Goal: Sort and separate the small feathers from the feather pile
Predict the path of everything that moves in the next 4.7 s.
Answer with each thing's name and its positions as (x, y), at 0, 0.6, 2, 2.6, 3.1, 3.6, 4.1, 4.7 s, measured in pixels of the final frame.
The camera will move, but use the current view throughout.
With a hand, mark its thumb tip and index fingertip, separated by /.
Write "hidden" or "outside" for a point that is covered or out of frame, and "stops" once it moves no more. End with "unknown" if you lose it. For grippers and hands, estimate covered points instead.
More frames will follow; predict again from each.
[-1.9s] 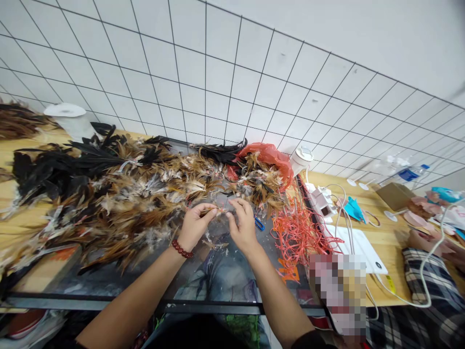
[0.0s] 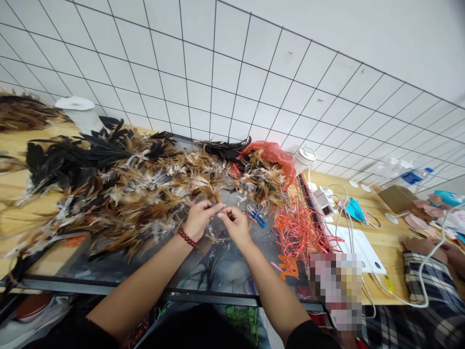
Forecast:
small brown feather bundle: (215, 199) (221, 199) (240, 206) (243, 199) (270, 173) hidden hidden hidden
blue thread snips: (258, 218) (258, 218) (258, 218) (258, 218) (258, 218) (255, 216) (266, 221) (265, 225)
left hand: (223, 205)/(214, 211) (228, 208)/(223, 218) (227, 211)/(225, 210) (229, 212)/(225, 212) (219, 202)/(216, 200) (214, 198)/(212, 195) (215, 201)/(215, 196) unknown
right hand: (220, 213)/(221, 214) (226, 209)/(225, 209) (230, 207)/(229, 207) (228, 209)/(227, 211) (265, 173)/(267, 174) (256, 217)/(257, 214) (251, 223)/(253, 223) (220, 206)/(223, 206)

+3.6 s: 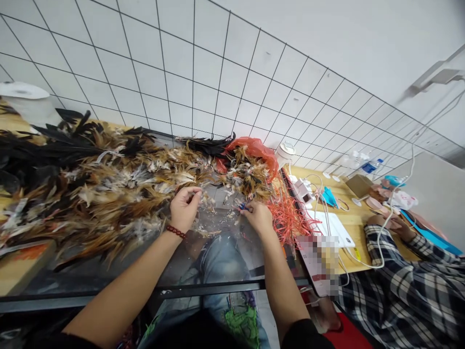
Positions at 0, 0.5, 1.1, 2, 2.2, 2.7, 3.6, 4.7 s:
blue thread snips: (243, 207) (254, 208) stops
small tuft of tan feathers: hidden hidden hidden hidden (210, 174) (206, 179) hidden (200, 188)
right hand: (244, 210)/(245, 207) (240, 216)/(242, 216) (207, 202)/(210, 202) (211, 181)/(207, 176) (210, 177)/(207, 177) (210, 175)/(212, 175) (168, 201)/(160, 197) (207, 189)/(212, 190)

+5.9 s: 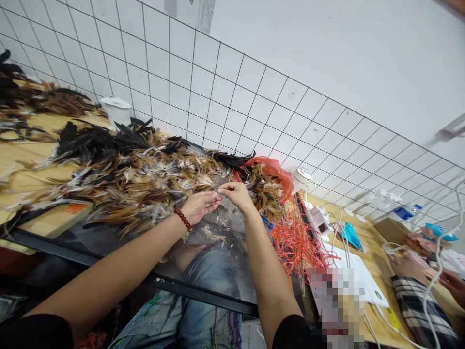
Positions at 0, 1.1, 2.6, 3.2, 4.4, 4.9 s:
left hand: (218, 196)/(219, 195) (209, 188)/(209, 188) (218, 193)/(218, 193) (221, 200)/(221, 202) (222, 195)/(218, 199) (213, 187)/(211, 190)
right hand: (218, 191)/(217, 190) (222, 205)/(222, 207) (218, 188)/(222, 192) (219, 188)/(225, 192) (218, 184)/(222, 190) (219, 200)/(221, 200)

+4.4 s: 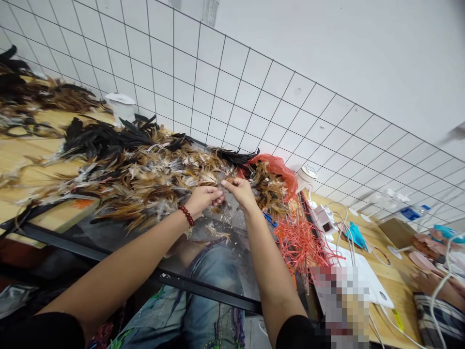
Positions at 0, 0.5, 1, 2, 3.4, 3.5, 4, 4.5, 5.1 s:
left hand: (226, 192)/(223, 196) (217, 184)/(215, 187) (224, 193)/(223, 193) (219, 192)/(221, 191) (225, 196)/(225, 198) (222, 192)/(223, 194) (226, 198)/(225, 201) (225, 195)/(224, 196) (216, 187)/(216, 188)
right hand: (223, 182)/(227, 188) (222, 197)/(224, 198) (230, 179)/(231, 181) (228, 178)/(229, 182) (223, 186)/(227, 183) (220, 194)/(223, 180) (219, 187)/(225, 193) (219, 189)/(223, 189) (224, 201)/(224, 198)

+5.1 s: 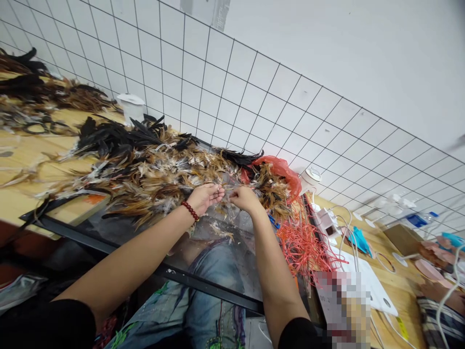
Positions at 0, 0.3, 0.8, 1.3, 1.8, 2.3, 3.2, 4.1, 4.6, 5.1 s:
left hand: (221, 187)/(221, 188) (217, 185)/(218, 186) (219, 186)/(219, 186) (221, 186)/(220, 187) (224, 190)/(224, 191) (229, 193)/(228, 196) (224, 190)/(224, 191) (220, 187)/(219, 187) (228, 194)/(224, 198) (224, 191)/(224, 193)
right hand: (228, 201)/(228, 197) (226, 213)/(232, 210) (231, 195)/(234, 194) (229, 186)/(235, 187) (227, 185)/(232, 187) (225, 184)/(230, 186) (231, 190)/(231, 189) (228, 194)/(224, 195) (228, 190)/(223, 191) (229, 194)/(226, 183)

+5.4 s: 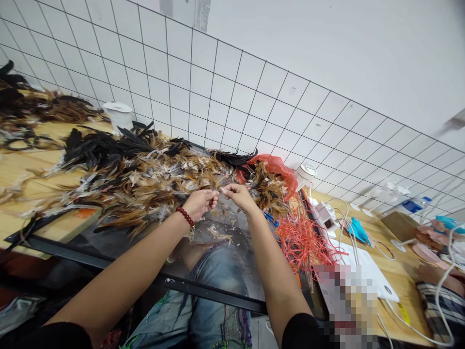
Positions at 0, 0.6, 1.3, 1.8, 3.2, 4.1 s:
left hand: (218, 193)/(219, 195) (222, 195)/(219, 199) (226, 200)/(225, 203) (224, 195)/(223, 199) (224, 192)/(221, 195) (222, 193)/(219, 195)

